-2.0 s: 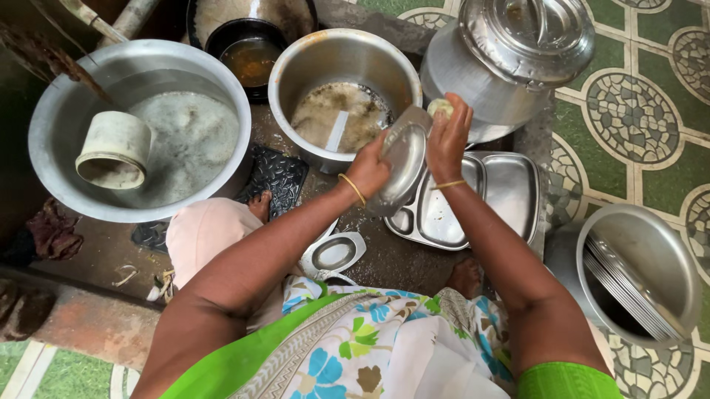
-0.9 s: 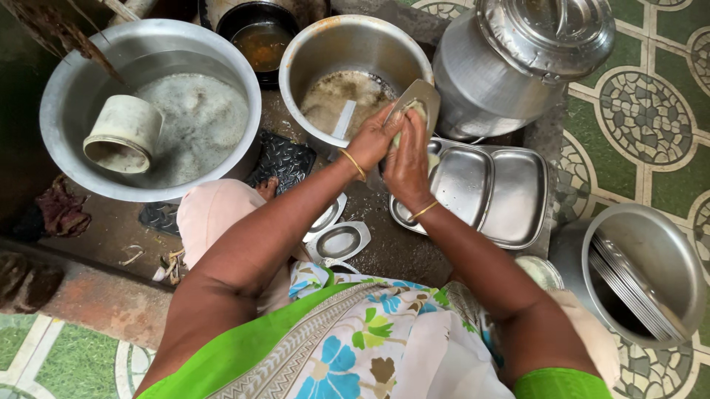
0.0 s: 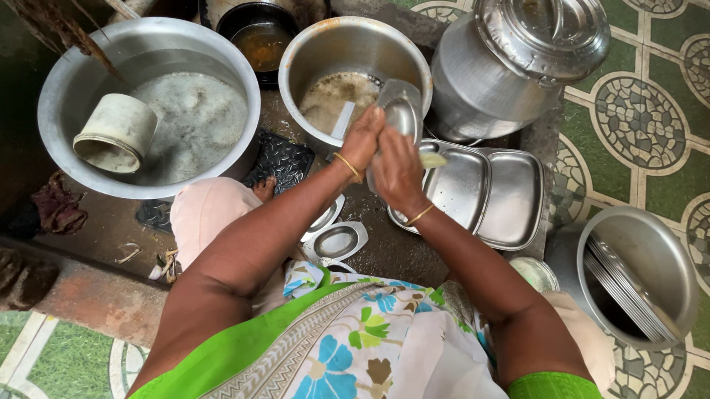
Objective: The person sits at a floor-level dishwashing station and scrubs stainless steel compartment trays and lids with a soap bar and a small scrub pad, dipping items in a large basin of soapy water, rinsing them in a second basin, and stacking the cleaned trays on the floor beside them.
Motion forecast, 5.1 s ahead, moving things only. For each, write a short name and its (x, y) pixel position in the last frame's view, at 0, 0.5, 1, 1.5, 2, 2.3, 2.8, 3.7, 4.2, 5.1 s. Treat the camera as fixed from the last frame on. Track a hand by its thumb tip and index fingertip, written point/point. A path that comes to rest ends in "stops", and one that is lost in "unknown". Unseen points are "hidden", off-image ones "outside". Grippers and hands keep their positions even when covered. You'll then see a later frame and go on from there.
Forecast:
oval steel dish: (399, 122) (369, 156) (386, 143) (395, 157) (389, 148) (396, 139) (385, 136) (387, 165) (387, 139) (392, 176)
small yellow-green scrub pad: (430, 161) (390, 157) (426, 174) (414, 123) (400, 121) (422, 113) (364, 139) (413, 142) (367, 183) (416, 149)
left hand: (382, 108)/(386, 100) (376, 129)/(373, 114) (370, 122)/(376, 129) (384, 128)/(401, 137) (373, 130)/(389, 147) (361, 117)/(382, 132) (337, 123)/(363, 132) (353, 135)/(373, 152) (333, 110)/(363, 121) (374, 153)/(384, 171)
right hand: (373, 154)/(379, 132) (401, 161)/(391, 159) (426, 137)/(415, 132) (415, 120)/(420, 118) (393, 142)/(393, 138) (418, 126)/(417, 114) (357, 176)/(357, 163) (412, 136)/(406, 131) (370, 180)/(361, 171) (407, 147)/(405, 143)

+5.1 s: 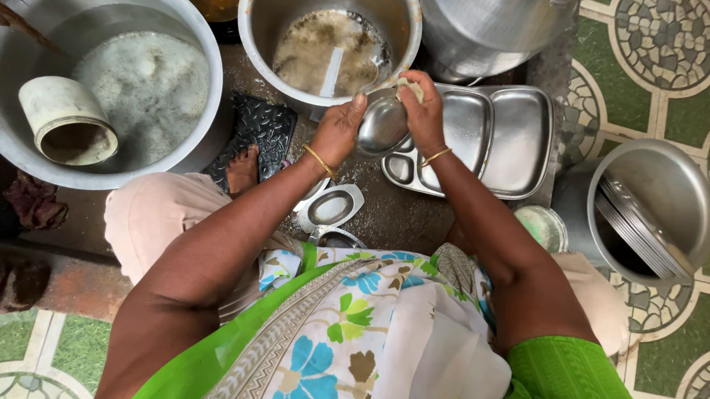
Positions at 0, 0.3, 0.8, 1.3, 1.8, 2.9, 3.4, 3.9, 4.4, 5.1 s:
oval steel dish: (383, 123) (377, 161) (388, 110) (382, 84) (372, 87) (345, 92) (366, 83) (356, 99) (353, 174) (322, 253)
small yellow-green scrub pad: (409, 90) (398, 124) (426, 104) (369, 128) (421, 92) (391, 130) (395, 124) (402, 121) (369, 168) hidden
left hand: (361, 98)/(375, 118) (373, 116)/(372, 139) (361, 103)/(375, 99) (344, 95)/(369, 94) (323, 68)/(350, 79) (371, 124)/(363, 84) (402, 152)/(375, 112) (304, 62)/(306, 48) (347, 103)/(342, 79) (372, 142)/(378, 132)
right hand: (398, 88)/(396, 83) (382, 136)/(378, 136) (420, 91)/(415, 92) (358, 127)/(365, 107) (400, 103)/(415, 65) (401, 86)/(377, 88) (408, 91)/(384, 94) (398, 90)/(382, 96) (355, 175)/(359, 172) (439, 160)/(450, 154)

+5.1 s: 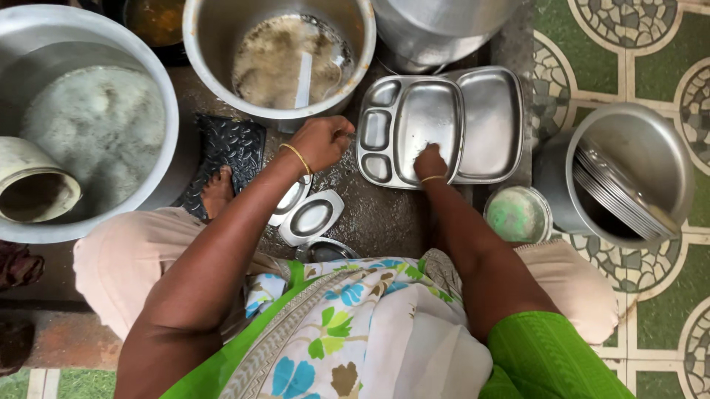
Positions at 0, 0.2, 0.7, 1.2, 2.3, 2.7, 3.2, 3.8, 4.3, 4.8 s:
small yellow-green scrub pad: hidden hidden hidden hidden (413, 192) (413, 187) (421, 179) (438, 161) (499, 229) (531, 196)
steel compartment tray: (410, 132) (412, 131) (405, 126) (395, 127) (371, 128) (363, 134) (361, 157) (330, 182) (340, 150) (312, 148)
left hand: (345, 140)/(350, 129) (346, 149)/(351, 139) (346, 152)/(352, 142) (332, 152)/(339, 143) (317, 161)/(324, 151) (327, 161)/(330, 151) (360, 172)/(348, 190) (328, 192)/(333, 191) (294, 174)/(297, 171) (259, 178)/(268, 162)
right hand: (417, 148)/(427, 139) (450, 155)/(462, 157) (452, 157)/(455, 159) (441, 160)/(443, 160) (380, 188)/(387, 187) (375, 184)/(380, 183) (409, 148)/(400, 138) (437, 175)/(414, 159) (483, 226)/(492, 222) (521, 193)/(519, 169)

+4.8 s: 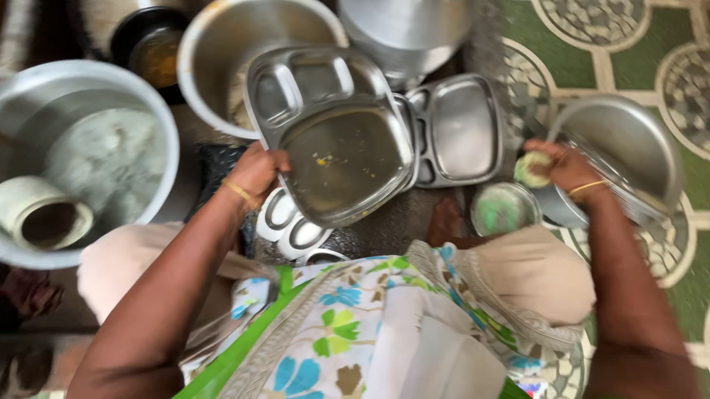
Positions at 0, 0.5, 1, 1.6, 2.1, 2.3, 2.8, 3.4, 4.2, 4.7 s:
small yellow-green scrub pad: (531, 168) (279, 137) (313, 58) (327, 84) (352, 96) (253, 149) (198, 93) (264, 60) (294, 88) hidden
steel compartment tray: (331, 133) (313, 91) (290, 80) (240, 73) (252, 83) (286, 90) (298, 125) (273, 144) (253, 140) (277, 140)
left hand: (286, 166)/(292, 153) (270, 163)/(272, 146) (242, 153)/(237, 140) (148, 113)/(185, 117) (156, 126)/(197, 125) (190, 128)/(227, 132) (254, 179)/(263, 145) (235, 185)/(243, 141) (204, 193)/(217, 151) (210, 201)/(229, 159)
right hand: (521, 167)/(517, 146) (286, 148)/(277, 126) (313, 67)/(314, 37) (322, 104)/(319, 90) (347, 104)/(342, 101) (279, 166)/(261, 161) (203, 111)/(198, 78) (267, 76)/(258, 62) (299, 94)/(302, 80) (369, 26)/(367, 24)

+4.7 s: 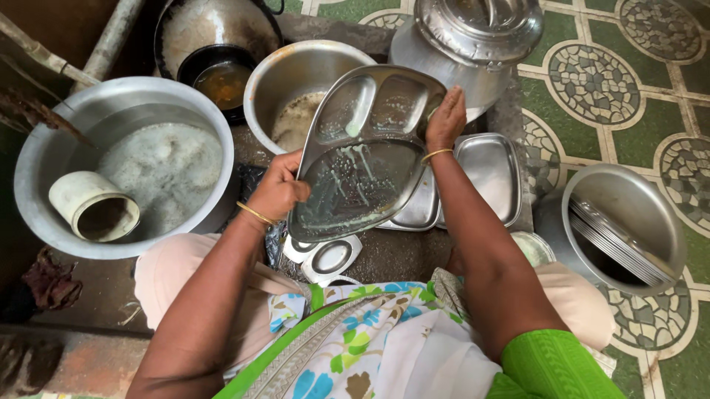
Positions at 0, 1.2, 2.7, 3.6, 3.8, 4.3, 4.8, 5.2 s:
small yellow-green scrub pad: hidden (335, 109) (308, 177) (408, 41) (405, 74) (295, 164) (400, 111) (320, 147)
steel compartment tray: (366, 152) (366, 151) (310, 100) (368, 117) (332, 92) (331, 97) (349, 103) (356, 110)
left hand: (306, 194)/(330, 160) (330, 170)/(337, 152) (270, 136)/(262, 125) (305, 164)/(306, 142) (277, 145)/(271, 128) (278, 130)/(285, 125) (272, 116)/(293, 123) (305, 113)/(331, 127)
right hand: (456, 72)/(447, 71) (339, 114)/(332, 98) (321, 192)/(311, 179) (387, 71)/(404, 30) (387, 106)/(403, 72) (306, 187)/(297, 165) (392, 124)/(395, 112) (319, 152)/(312, 134)

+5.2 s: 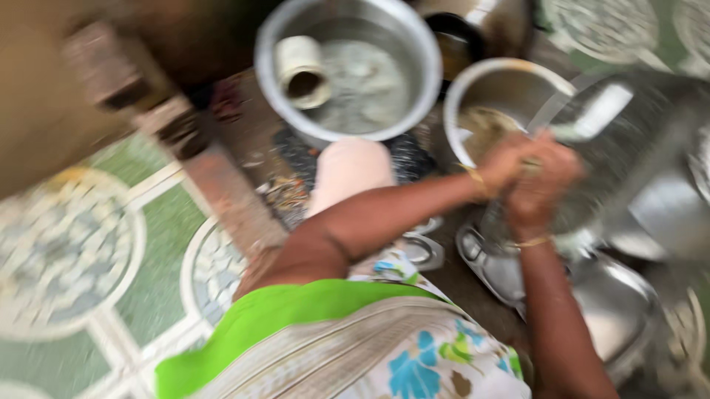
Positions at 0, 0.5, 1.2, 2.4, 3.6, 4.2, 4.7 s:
small yellow-green scrub pad: (532, 164) (543, 175) (555, 187) hidden (614, 172) (625, 174) (647, 179)
steel compartment tray: (605, 161) (545, 204) (556, 122) (552, 195) (551, 228) (564, 221) (562, 235)
left hand: (555, 129)/(560, 156) (586, 131)/(589, 150) (502, 106)/(503, 123) (491, 140)/(494, 124) (509, 228)/(532, 220) (515, 221)/(542, 209) (507, 229)/(535, 222)
right hand: (528, 167)/(535, 148) (579, 133)/(577, 125) (549, 174)/(577, 167) (652, 248)/(659, 231) (583, 195)/(602, 179) (594, 201)/(606, 182) (626, 209)/(628, 198)

